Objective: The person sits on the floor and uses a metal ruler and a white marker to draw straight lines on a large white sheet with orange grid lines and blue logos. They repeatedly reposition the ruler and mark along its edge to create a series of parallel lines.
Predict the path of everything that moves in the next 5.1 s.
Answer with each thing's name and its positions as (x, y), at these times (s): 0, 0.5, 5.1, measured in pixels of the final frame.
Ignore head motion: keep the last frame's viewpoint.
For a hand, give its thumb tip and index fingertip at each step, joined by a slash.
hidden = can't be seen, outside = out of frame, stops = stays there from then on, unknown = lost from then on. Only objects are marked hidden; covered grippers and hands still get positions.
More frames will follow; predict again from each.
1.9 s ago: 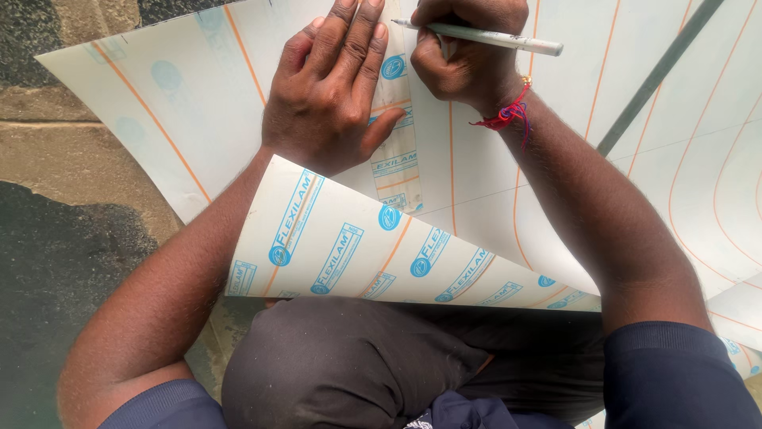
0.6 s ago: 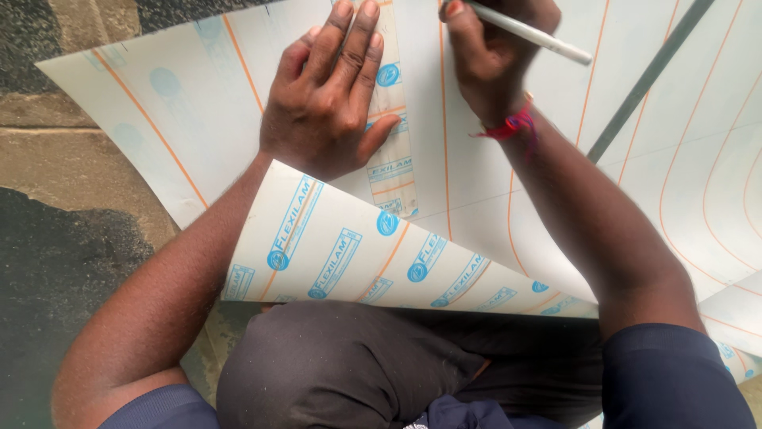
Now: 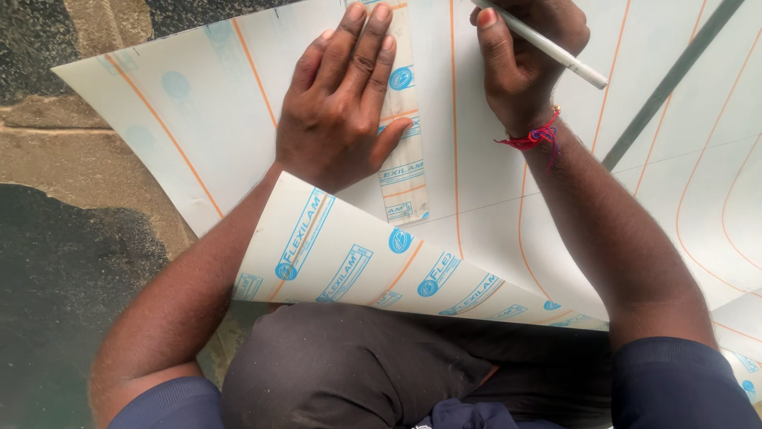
white marker pen: (542, 43) (545, 43) (557, 33)
narrow Flexilam template strip: (400, 117) (400, 117) (434, 118)
left hand: (402, 117)/(380, 43) (402, 115)/(380, 48) (431, 112)/(417, 38)
right hand: (486, 6)/(485, 11) (492, 9)/(486, 11) outside/(497, 7)

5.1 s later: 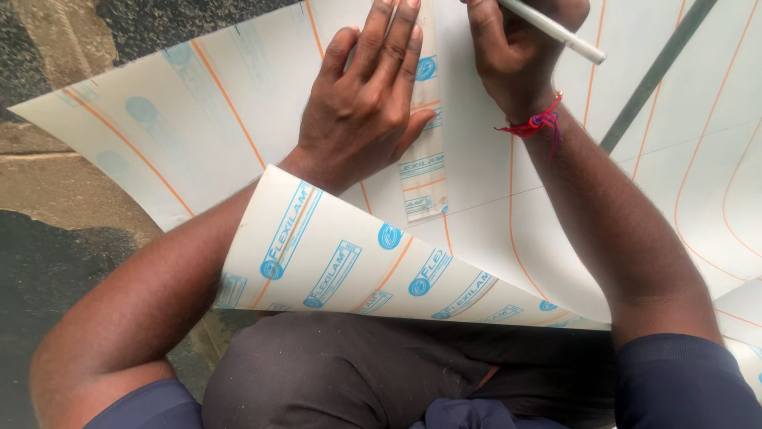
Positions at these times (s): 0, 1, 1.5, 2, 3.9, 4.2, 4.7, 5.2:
white marker pen: (542, 23) (514, 22) (500, 21) outside outside outside outside outside
narrow Flexilam template strip: (423, 117) (415, 119) (369, 95) (92, 14) outside outside outside outside
left hand: (420, 111)/(400, 36) (407, 119)/(391, 46) (360, 91)/(330, 7) (89, 7)/outside outside outside outside outside

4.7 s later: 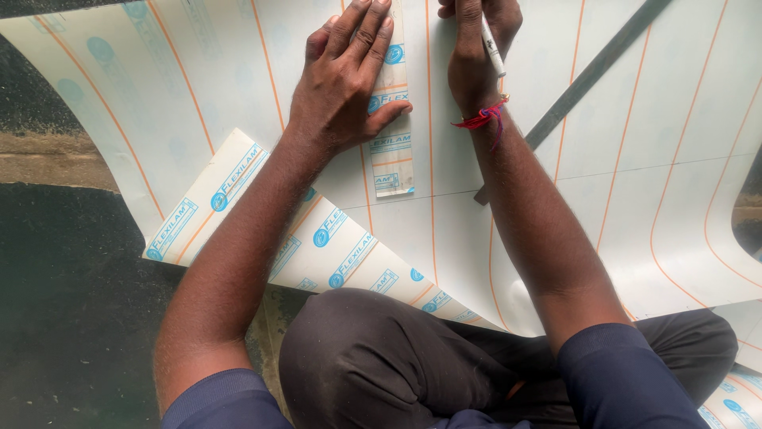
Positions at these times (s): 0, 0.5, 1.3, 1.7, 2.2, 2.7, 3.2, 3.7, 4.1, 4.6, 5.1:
white marker pen: (489, 40) (467, 22) (507, 41) (516, 42) (518, 45) (510, 34) (507, 21) (572, 28) (577, 33) (576, 31) (564, 24)
narrow Flexilam template strip: (391, 98) (392, 100) (432, 96) (434, 94) (436, 96) (437, 95) (435, 94) (478, 87) stops
left hand: (407, 108)/(378, 25) (400, 103)/(377, 26) (437, 99)/(424, 16) (444, 98)/(425, 15) (444, 99)/(425, 18) (442, 98)/(427, 18) (440, 96)/(431, 10) (483, 91)/(477, 4) (485, 93)/(476, 11) stops
right hand: outside/(445, 6) (427, 2)/(430, 24) (480, 19)/(477, 13) (484, 15)/(481, 12) (486, 16)/(483, 12) (484, 4)/(481, 10) outside/(469, 19) outside/(520, 7) outside/(525, 11) (539, 2)/(529, 5) outside/(528, 5)

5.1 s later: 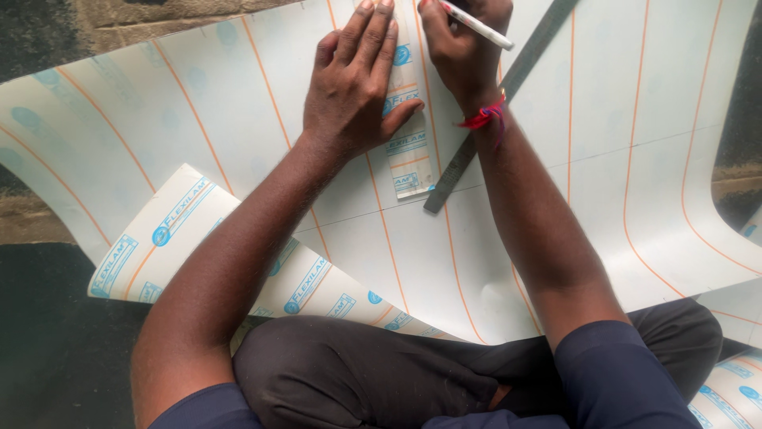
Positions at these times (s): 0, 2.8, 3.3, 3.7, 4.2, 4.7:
white marker pen: (473, 23) hidden (583, 29) (548, 32) (504, 36) (509, 35)
narrow Flexilam template strip: (405, 99) (453, 90) (479, 88) (424, 62) (417, 84) (417, 85)
large white sheet with orange lines: (376, 174) (376, 174) (376, 174) (342, 148) (349, 176) (349, 176)
left hand: (416, 99)/(383, 25) (457, 88)/(435, 12) (482, 87)/(467, 6) (432, 65)/outside (422, 82)/(399, 6) (426, 82)/(395, 7)

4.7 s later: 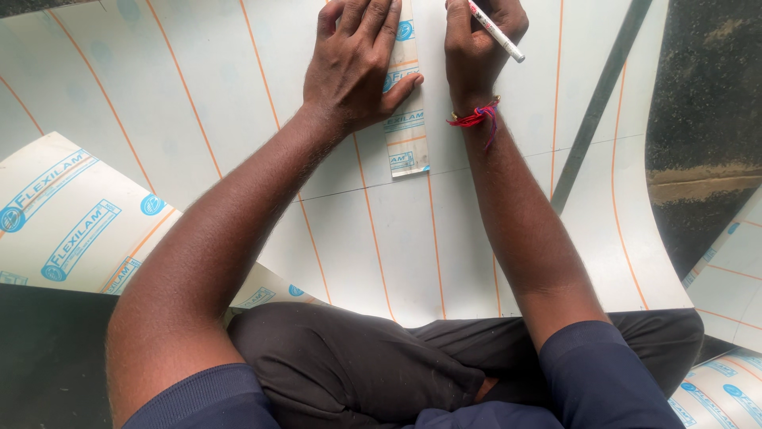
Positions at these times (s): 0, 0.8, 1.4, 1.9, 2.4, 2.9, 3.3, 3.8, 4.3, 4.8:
white marker pen: (494, 30) hidden hidden (521, 6) (544, 12) (540, 6) (538, 5) outside outside (481, 26)
narrow Flexilam template strip: (405, 77) (405, 78) (405, 78) (407, 75) (450, 64) (449, 64) (448, 65) (448, 64) (449, 66) (396, 62)
large white sheet with orange lines: (333, 173) (333, 173) (333, 173) (333, 173) (333, 173) (333, 173) (333, 173) (333, 173) (333, 173) (296, 155)
left hand: (415, 75)/(383, 0) (413, 74)/(385, 0) (411, 74)/(384, 1) (418, 71)/outside (455, 64)/outside (456, 64)/outside (456, 64)/outside (456, 63)/outside (455, 58)/outside (399, 53)/outside

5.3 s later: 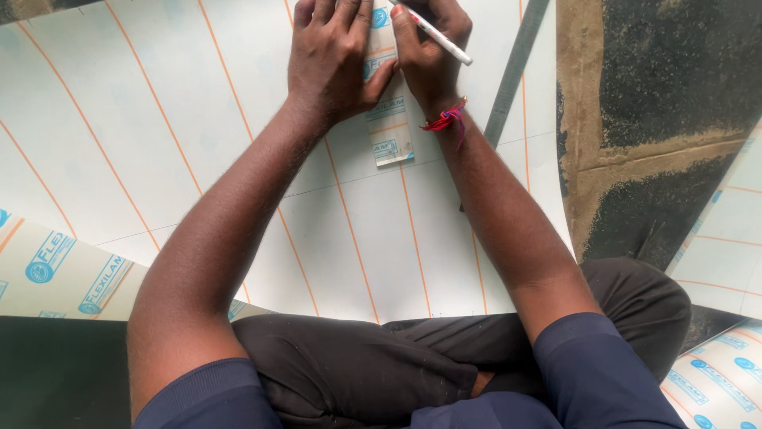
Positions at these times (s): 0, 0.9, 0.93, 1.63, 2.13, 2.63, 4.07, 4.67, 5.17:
white marker pen: (433, 32) (435, 30) (435, 30) (468, 13) (491, 1) (454, 14) outside (405, 19) (423, 25)
narrow Flexilam template strip: (385, 68) (379, 70) (378, 69) (381, 68) (383, 70) (390, 74) (392, 73) (343, 67) (369, 62)
large white sheet with orange lines: (226, 161) (226, 161) (226, 161) (226, 161) (226, 161) (226, 161) (226, 161) (172, 153) (179, 171)
left hand: (383, 62)/outside (383, 64)/outside (385, 64)/outside (383, 61)/outside (384, 61)/outside (394, 70)/outside (395, 67)/(362, 1) (348, 66)/outside (370, 56)/outside

